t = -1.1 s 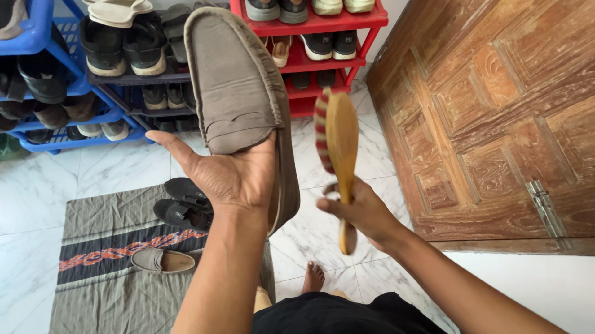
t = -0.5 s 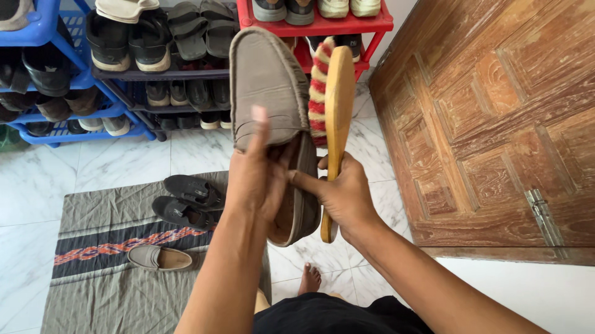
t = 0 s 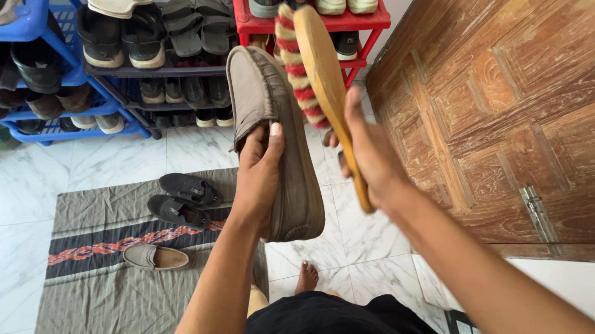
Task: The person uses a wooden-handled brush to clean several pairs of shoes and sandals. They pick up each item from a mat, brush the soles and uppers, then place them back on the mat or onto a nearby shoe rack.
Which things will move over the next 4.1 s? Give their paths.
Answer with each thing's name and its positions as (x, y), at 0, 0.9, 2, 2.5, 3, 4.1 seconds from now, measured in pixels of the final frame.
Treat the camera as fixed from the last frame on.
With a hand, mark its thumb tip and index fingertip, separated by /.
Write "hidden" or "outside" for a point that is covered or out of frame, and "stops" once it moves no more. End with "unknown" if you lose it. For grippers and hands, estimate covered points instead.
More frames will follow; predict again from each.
grey-brown loafer: (279, 144) (256, 144) (248, 137) (255, 154) (241, 151) (270, 161)
wooden shoe brush: (325, 93) (314, 178) (312, 156) (332, 124) (304, 153) (310, 127)
left hand: (274, 126)/(285, 121) (197, 121)/(252, 113) (189, 118)/(243, 111) (232, 116)/(248, 115) (215, 120)/(233, 113) (218, 118)/(256, 135)
right hand: (357, 100)/(333, 143) (341, 179)/(363, 201) (338, 164)/(372, 180) (363, 132)/(350, 140) (346, 147)/(346, 166) (317, 179)/(319, 151)

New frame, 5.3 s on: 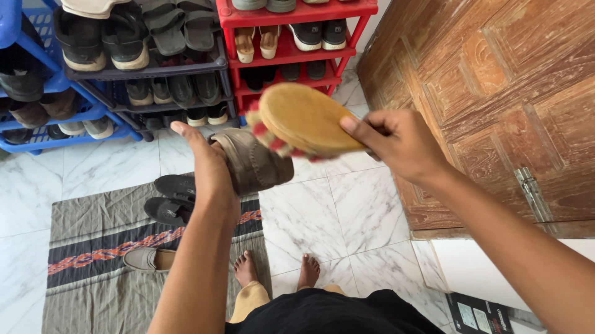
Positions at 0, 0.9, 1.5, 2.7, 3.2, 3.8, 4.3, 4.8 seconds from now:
grey-brown loafer: (256, 162) (238, 150) (246, 130) (282, 160) (274, 118) (254, 125) (277, 145) (258, 136)
wooden shoe brush: (316, 122) (307, 140) (320, 172) (340, 95) (347, 179) (365, 143) (290, 54) (349, 157)
left hand: (176, 125)/(250, 131) (161, 120)/(251, 122) (133, 109)/(243, 102) (156, 91)/(274, 86) (229, 89)/(265, 84) (247, 84)/(245, 90) (204, 58)/(217, 59) (178, 69)/(191, 63)
right hand: (347, 125)/(364, 154) (335, 155)/(363, 161) (344, 179)/(368, 163) (378, 116)/(391, 118) (365, 184)/(381, 187) (395, 145)/(388, 172) (318, 63)/(348, 74) (376, 160)/(392, 154)

